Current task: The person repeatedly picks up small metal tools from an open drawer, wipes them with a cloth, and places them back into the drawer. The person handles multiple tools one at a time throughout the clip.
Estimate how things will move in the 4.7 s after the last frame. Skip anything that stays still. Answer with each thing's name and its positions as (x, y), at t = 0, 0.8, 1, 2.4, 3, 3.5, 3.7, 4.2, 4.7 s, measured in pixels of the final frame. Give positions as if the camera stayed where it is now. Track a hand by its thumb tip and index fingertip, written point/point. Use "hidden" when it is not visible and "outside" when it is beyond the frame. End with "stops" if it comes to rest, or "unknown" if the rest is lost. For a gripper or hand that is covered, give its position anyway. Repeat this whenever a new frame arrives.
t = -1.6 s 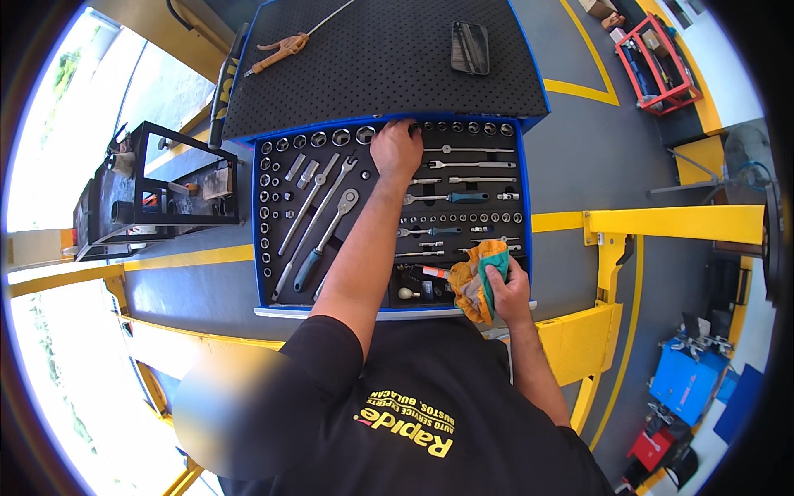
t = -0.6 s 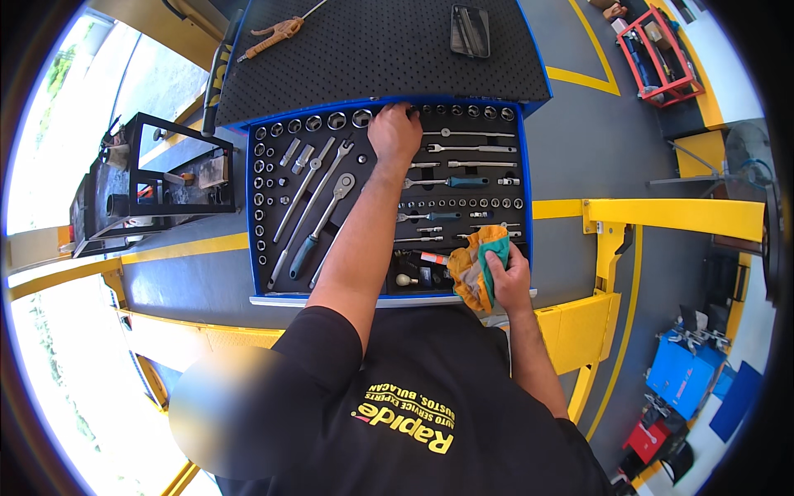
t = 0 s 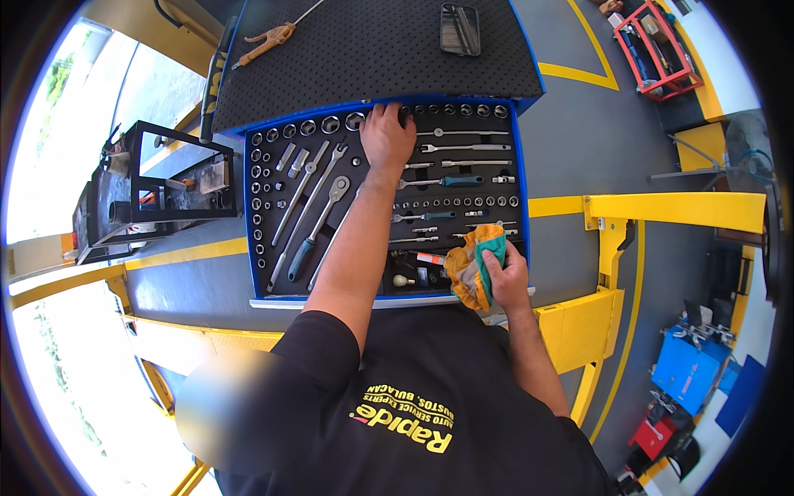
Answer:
orange and green cloth: (474, 265) (475, 270) (478, 265) (461, 258) (392, 247) (393, 251) (392, 243) (413, 238) (407, 234)
left hand: (405, 115)/(398, 109) (422, 116)/(414, 111) (432, 125)/(425, 120) (443, 263)/(443, 242) (371, 242)/(371, 230) (370, 240)/(372, 227) (374, 235)/(375, 223) (389, 232)/(396, 219) (391, 236)/(384, 225)
right hand: (486, 251)/(483, 243) (486, 257)/(483, 248) (496, 251)/(489, 242) (454, 232)/(447, 220) (392, 224)/(385, 219) (387, 219)/(380, 216) (386, 212)/(381, 206) (415, 206)/(403, 199) (407, 214)/(403, 193)

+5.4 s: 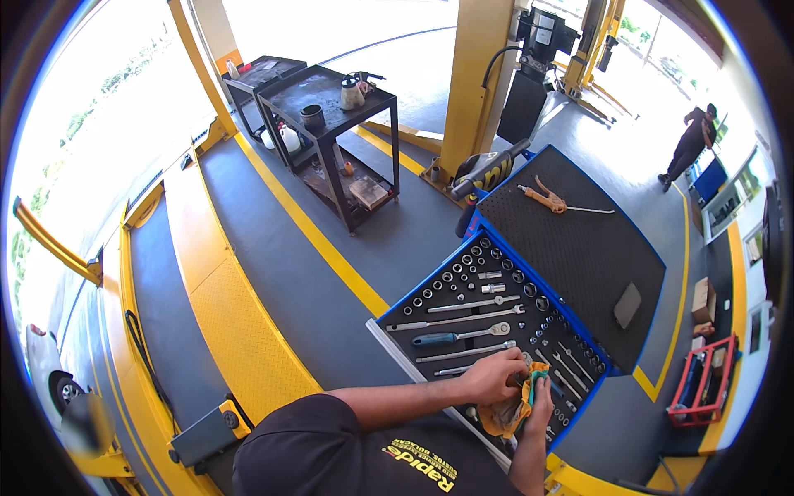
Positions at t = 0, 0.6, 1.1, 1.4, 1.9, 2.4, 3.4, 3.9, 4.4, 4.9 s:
orange and green cloth: (512, 401) (524, 390) (518, 399) (511, 407) (508, 407) (504, 408) (490, 418) (489, 428) stops
small chrome socket: hidden (533, 368) (532, 375) (529, 379) (525, 386) (523, 397) (513, 393) (515, 386) (533, 349) (567, 328)
left hand: (516, 389)/(520, 376) (526, 373)/(527, 362) (517, 382)/(527, 372) (521, 385)/(526, 379) (509, 391)/(519, 382) (513, 396)/(513, 387) (503, 398)/(525, 385) (508, 389)/(518, 379) (534, 355)/(537, 345) (568, 331)/(571, 323)
right hand: (544, 378)/(539, 368) (555, 372)/(546, 364) (535, 382)/(535, 374) (547, 380)/(541, 369) (531, 391)/(528, 380) (527, 400)/(528, 390) (524, 392)/(510, 385) (522, 410)/(513, 405) (518, 418)/(513, 411) (512, 421)/(507, 416)

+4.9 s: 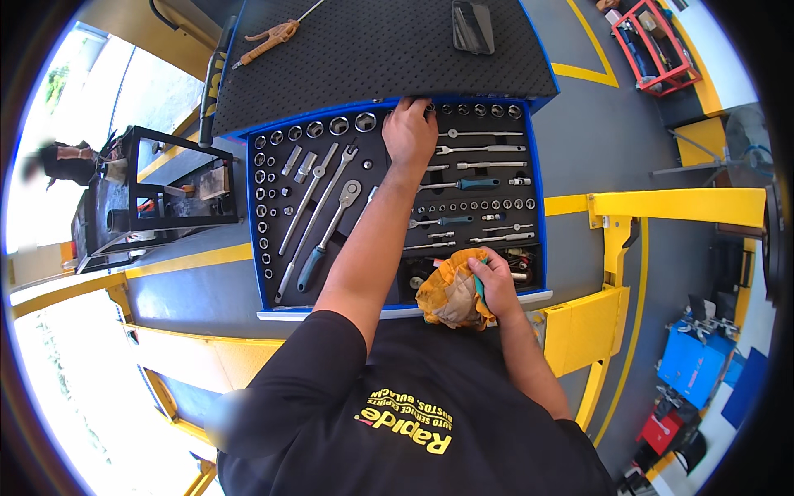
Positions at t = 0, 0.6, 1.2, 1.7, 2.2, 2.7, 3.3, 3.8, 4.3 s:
orange and green cloth: (455, 291) (453, 290) (454, 289) (453, 289) (480, 273) (498, 253) (465, 245) (434, 247) (454, 246)
left hand: (433, 112)/(428, 102) (432, 114)/(429, 104) (432, 114)/(424, 106) (436, 116)/(428, 108) (454, 114)/(448, 110) (470, 126)/(462, 119) (424, 240)/(427, 224) (420, 245)/(403, 230) (432, 250)/(419, 243)
right hand: (470, 259)/(461, 257) (467, 259)/(458, 259) (466, 259)/(457, 259) (468, 258)/(459, 254) (491, 237)/(482, 235) (524, 223)/(494, 219) (468, 214)/(446, 212) (426, 219)/(418, 209) (447, 210)/(437, 213)

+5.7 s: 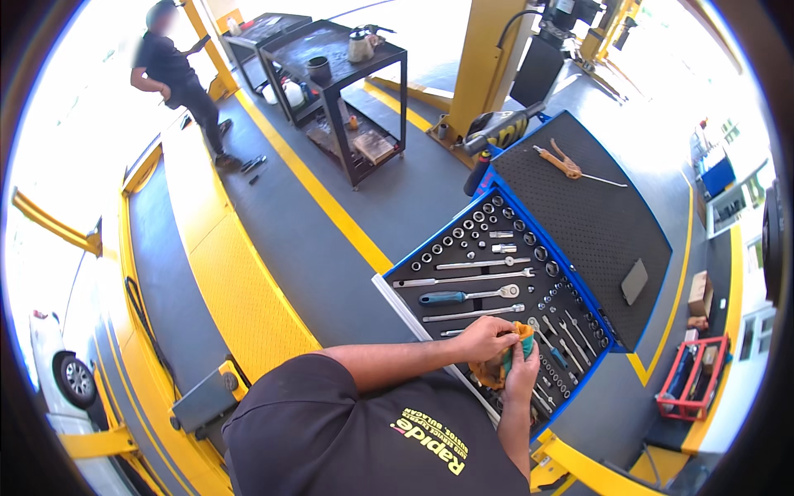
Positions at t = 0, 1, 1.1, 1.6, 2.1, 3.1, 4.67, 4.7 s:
orange and green cloth: (505, 357) (508, 369) (513, 370) (517, 357) (528, 357) (519, 363) (522, 390) (522, 394)
left hand: (517, 342)/(516, 336) (519, 347)/(516, 348) (521, 360)/(519, 355) (523, 348)/(519, 339) (529, 355)/(526, 339) (512, 351)/(518, 351) (518, 333)/(523, 322) (520, 331)/(525, 321)
right hand: (523, 339)/(521, 332) (535, 350)/(531, 341) (537, 352)/(535, 345) (546, 351)/(536, 341) (551, 349)/(545, 338) (526, 358)/(531, 352) (547, 385)/(544, 381) (548, 391)/(545, 387)

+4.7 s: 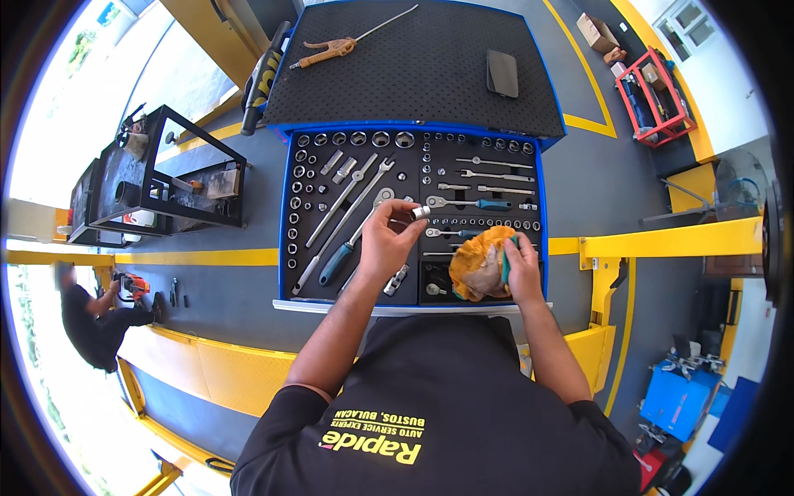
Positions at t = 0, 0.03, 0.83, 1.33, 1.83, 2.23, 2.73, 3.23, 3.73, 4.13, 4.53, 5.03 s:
orange and green cloth: (483, 264) (488, 266) (491, 275) (491, 275) (492, 274) (491, 270) (485, 270) (487, 271) (485, 274) (484, 274) (482, 272) (503, 261)
small chrome socket: (422, 212) (423, 209) (470, 136) (469, 138) hidden hidden hidden hidden hidden hidden hidden hidden
chrome socket: (488, 143) (488, 143) (488, 143) (488, 143) hidden hidden hidden hidden hidden hidden (467, 137) (502, 219)
left hand: (422, 226)/(416, 213) (423, 222)/(418, 209) (471, 142)/(468, 131) (472, 144)/(465, 134) (467, 142)/(456, 135) (460, 135)/(451, 126) (463, 133)/(455, 125) (472, 144)/(456, 128) (479, 147)/(465, 134) (474, 143)/(462, 135) (465, 141)/(456, 135) (499, 225)/(493, 212)
right hand: (503, 239)/(496, 237) (510, 242)/(504, 240) (513, 265)/(513, 264) (511, 265)/(512, 267) (511, 264)/(511, 263) (503, 260)/(505, 255) (495, 257)/(501, 255) (497, 263)/(502, 259) (501, 267)/(504, 265) (497, 268)/(500, 264) (497, 265)/(495, 263) (536, 241)/(509, 235)

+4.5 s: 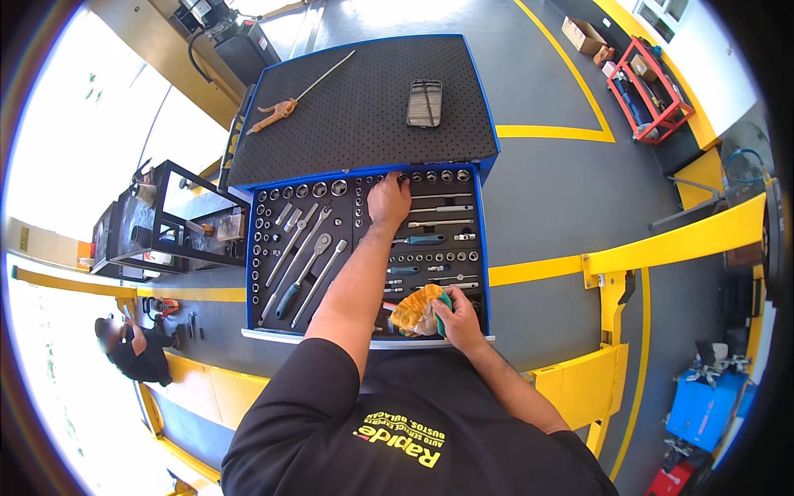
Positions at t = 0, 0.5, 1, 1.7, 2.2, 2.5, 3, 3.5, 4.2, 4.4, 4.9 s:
orange and green cloth: (421, 310) (439, 298) (417, 319) (453, 317) (438, 305) (447, 293) (449, 297) (466, 308) (462, 309) (459, 313) (439, 286)
chrome socket: (402, 179) (414, 258) (423, 270) (440, 293) hidden hidden hidden hidden hidden hidden hidden
left hand: (406, 182)/(398, 177) (421, 264)/(413, 251) (401, 320)/(403, 309) (428, 298)/(434, 283) (425, 306)/(438, 281) (426, 278)/(432, 269) (454, 271)/(454, 278) (458, 288)/(461, 282) (447, 310)/(450, 287) (444, 312)/(447, 291) (416, 287)/(420, 275)
right hand: (435, 302)/(435, 300) (476, 276)/(444, 272) (415, 306)/(415, 304) (454, 310)/(452, 294) (458, 289)/(442, 272) (467, 285)/(465, 263) (462, 285)/(463, 274) (481, 280)/(478, 262) (462, 293)/(462, 282) (459, 297)/(457, 288) (459, 283)/(455, 266)

